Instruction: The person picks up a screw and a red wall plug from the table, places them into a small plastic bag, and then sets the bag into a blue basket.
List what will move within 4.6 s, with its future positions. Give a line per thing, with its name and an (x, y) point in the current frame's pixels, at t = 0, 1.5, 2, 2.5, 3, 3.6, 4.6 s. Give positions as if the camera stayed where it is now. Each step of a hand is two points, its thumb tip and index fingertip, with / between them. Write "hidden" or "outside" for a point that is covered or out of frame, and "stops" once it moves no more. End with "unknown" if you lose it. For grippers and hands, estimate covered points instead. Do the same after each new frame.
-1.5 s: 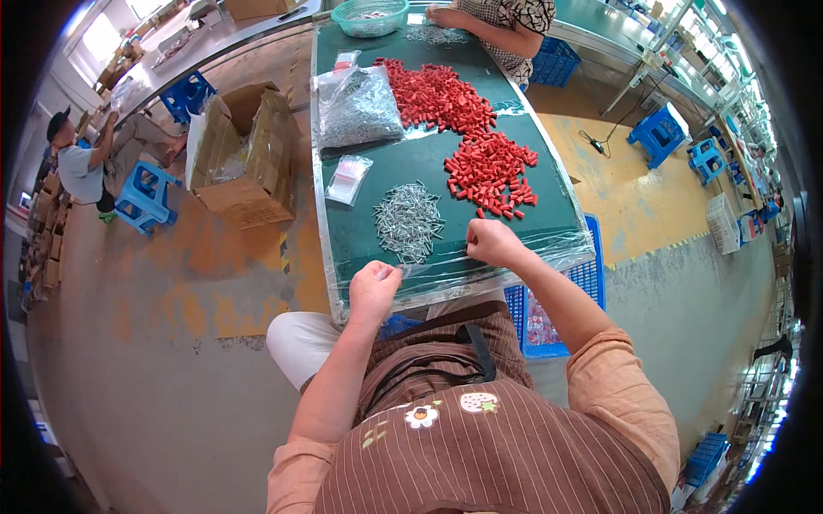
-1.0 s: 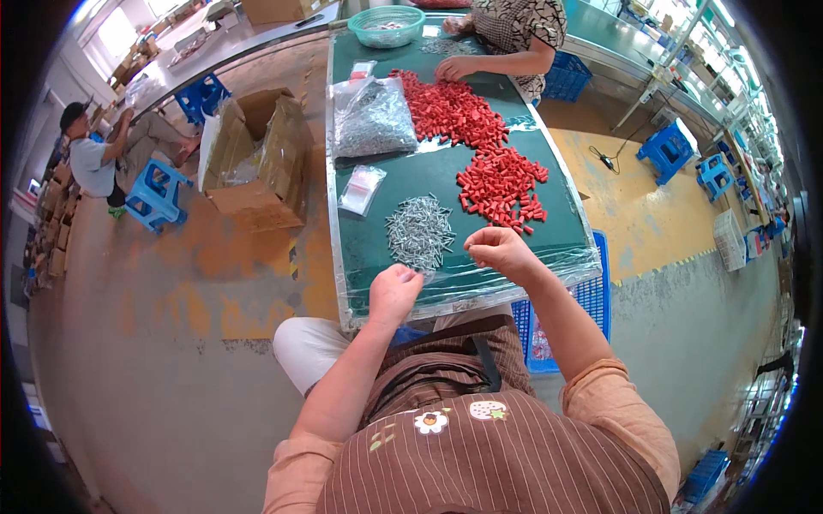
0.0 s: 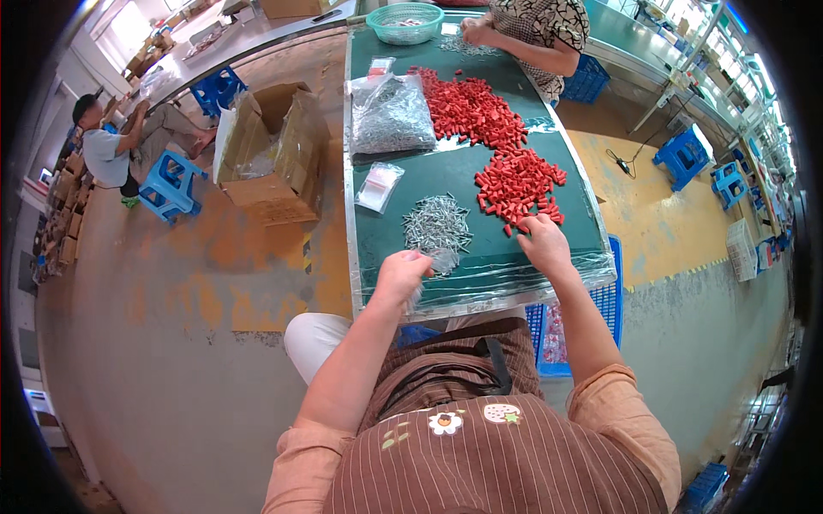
small clear zip bag: (441, 261) (449, 267) (452, 274) (457, 276) (459, 270) (459, 278) (456, 270)
red wall plugs: (525, 227) hidden (456, 274) hidden hidden (462, 288) hidden
left hand: (431, 265)/(429, 269) (441, 271)/(437, 275) (445, 274)/(440, 278) (455, 277)/(444, 281) (457, 274)/(458, 274) (453, 278)/(453, 280) (452, 271)/(451, 270)
right hand: (523, 237)/(525, 230) (461, 269)/(461, 262) (472, 275)/(467, 270) (471, 278)/(467, 275) (466, 278)/(471, 274) (472, 267)/(471, 264) (466, 268)/(466, 267)

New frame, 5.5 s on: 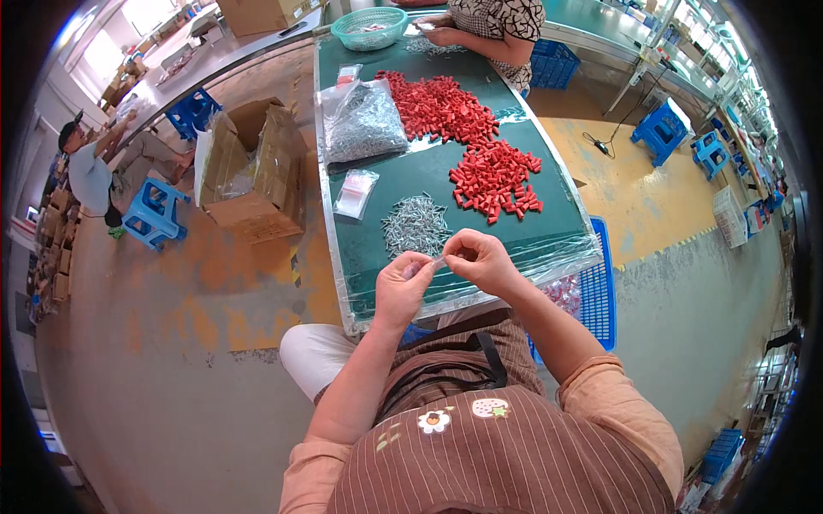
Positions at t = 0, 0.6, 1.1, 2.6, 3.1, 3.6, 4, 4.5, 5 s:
small clear zip bag: (438, 263) (437, 259) (436, 261) (522, 249) (537, 248) hidden hidden hidden hidden
bunch of empty zip bags: hidden hidden hidden (500, 305) (509, 303) (479, 314) (453, 327) hidden hidden
red wall plugs: hidden hidden hidden (521, 258) (537, 250) hidden hidden hidden hidden
left hand: (436, 267)/(435, 266) (431, 262)/(433, 262) (435, 266)/(438, 264) (523, 264)/(525, 270) (529, 261)/(531, 269) (493, 280)/(499, 275) (473, 281)/(477, 285) (447, 273)/(447, 272) (460, 279)/(461, 279)
right hand: (447, 259)/(448, 258) (447, 259)/(444, 253) (446, 263)/(447, 260) (536, 241)/(533, 242) (551, 236)/(545, 236) (624, 261)/(629, 251) (486, 281)/(482, 270) (479, 266)/(479, 264) (472, 274)/(468, 258)

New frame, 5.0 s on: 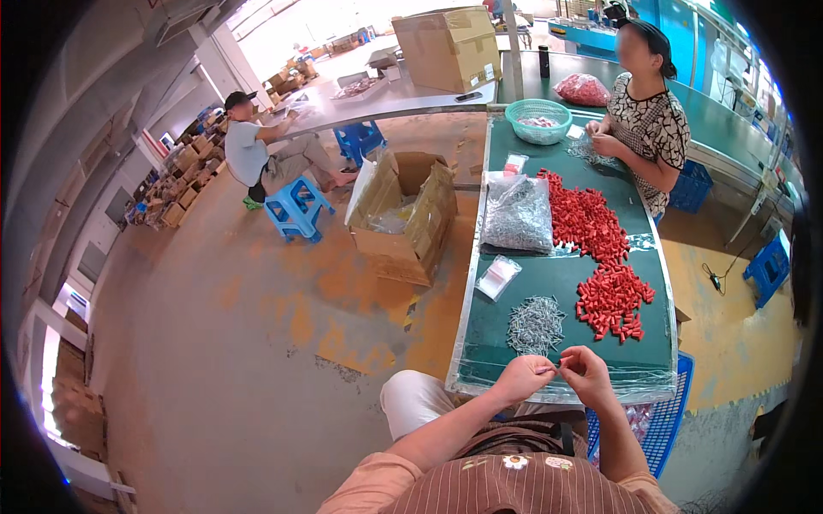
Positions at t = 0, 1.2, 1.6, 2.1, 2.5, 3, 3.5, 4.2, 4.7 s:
small clear zip bag: (557, 370) (535, 361) (545, 374) (540, 367) (543, 372) (529, 365) (506, 366) hidden hidden
left hand: (552, 374)/(553, 374) (536, 375)/(530, 377) (544, 379)/(541, 378) (540, 377)/(537, 381) (538, 376)/(536, 376) (521, 369)/(519, 369) (499, 368)/(499, 369) (510, 354)/(508, 354) (511, 348)/(506, 352)
right hand: (564, 372)/(565, 358) (540, 372)/(542, 371) (549, 377)/(549, 374) (546, 377)/(547, 375) (547, 379)/(549, 378) (558, 347)/(554, 344) (542, 340)/(541, 341) (517, 360)/(523, 356) (520, 360)/(520, 356)

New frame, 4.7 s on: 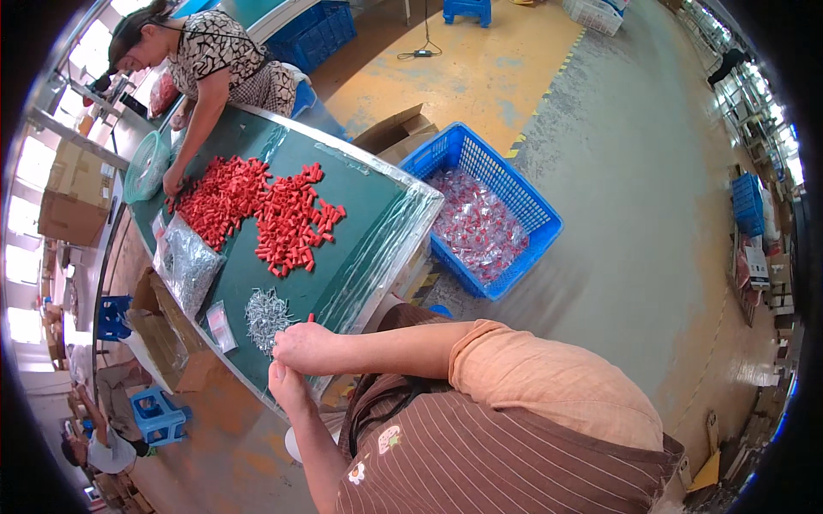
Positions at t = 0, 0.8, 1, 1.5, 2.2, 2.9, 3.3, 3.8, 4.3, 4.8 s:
small clear zip bag: hidden (298, 336) (303, 336) (299, 360) (300, 345) (301, 348) (311, 350) (310, 339) stops
red wall plug: (311, 317) (311, 317) (311, 317) (311, 317) (311, 317) (311, 317) (315, 283) (299, 317) (282, 358) hidden
left hand: (288, 355)/(292, 359) (291, 345)/(294, 343) (296, 346)/(300, 345) (299, 359)/(301, 359) (301, 349)/(302, 347) (298, 354)/(300, 355) (306, 356)/(309, 356) (305, 346)/(309, 347) (308, 335)/(314, 336) (307, 334)/(313, 337)
right hand: (295, 361)/(294, 357) (312, 328)/(305, 325) (313, 327)/(306, 324) (326, 316)/(321, 314) (326, 249)/(322, 249) (328, 258)/(324, 254) (337, 261)/(332, 259) (310, 302)/(306, 296) (307, 333)/(297, 331) (312, 331)/(309, 331)

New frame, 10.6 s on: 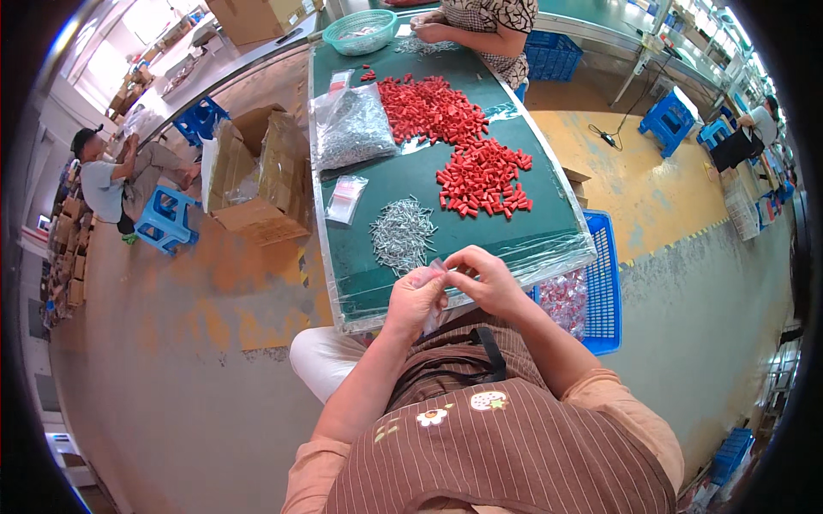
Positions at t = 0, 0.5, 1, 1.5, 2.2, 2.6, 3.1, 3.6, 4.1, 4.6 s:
small clear zip bag: (437, 267) (440, 265) (444, 262) (438, 261) (432, 263) (429, 259) (432, 272) (431, 277) (406, 270) (392, 291)
left hand: (445, 275)/(445, 279) (437, 274)/(439, 273) (419, 271)/(414, 283) (423, 269)/(427, 260) (432, 275)/(431, 276) (437, 278)/(433, 281) (435, 283)/(432, 284) (428, 280)/(427, 282) (405, 280)/(407, 281) (383, 292)/(382, 293)
right hand: (454, 275)/(454, 268) (448, 269)/(447, 269) (451, 260)/(453, 261) (448, 263)/(443, 243) (451, 257)/(452, 247) (440, 272)/(442, 269) (441, 278)/(448, 276) (436, 279)/(442, 278) (421, 270)/(420, 266) (433, 241)/(427, 236)

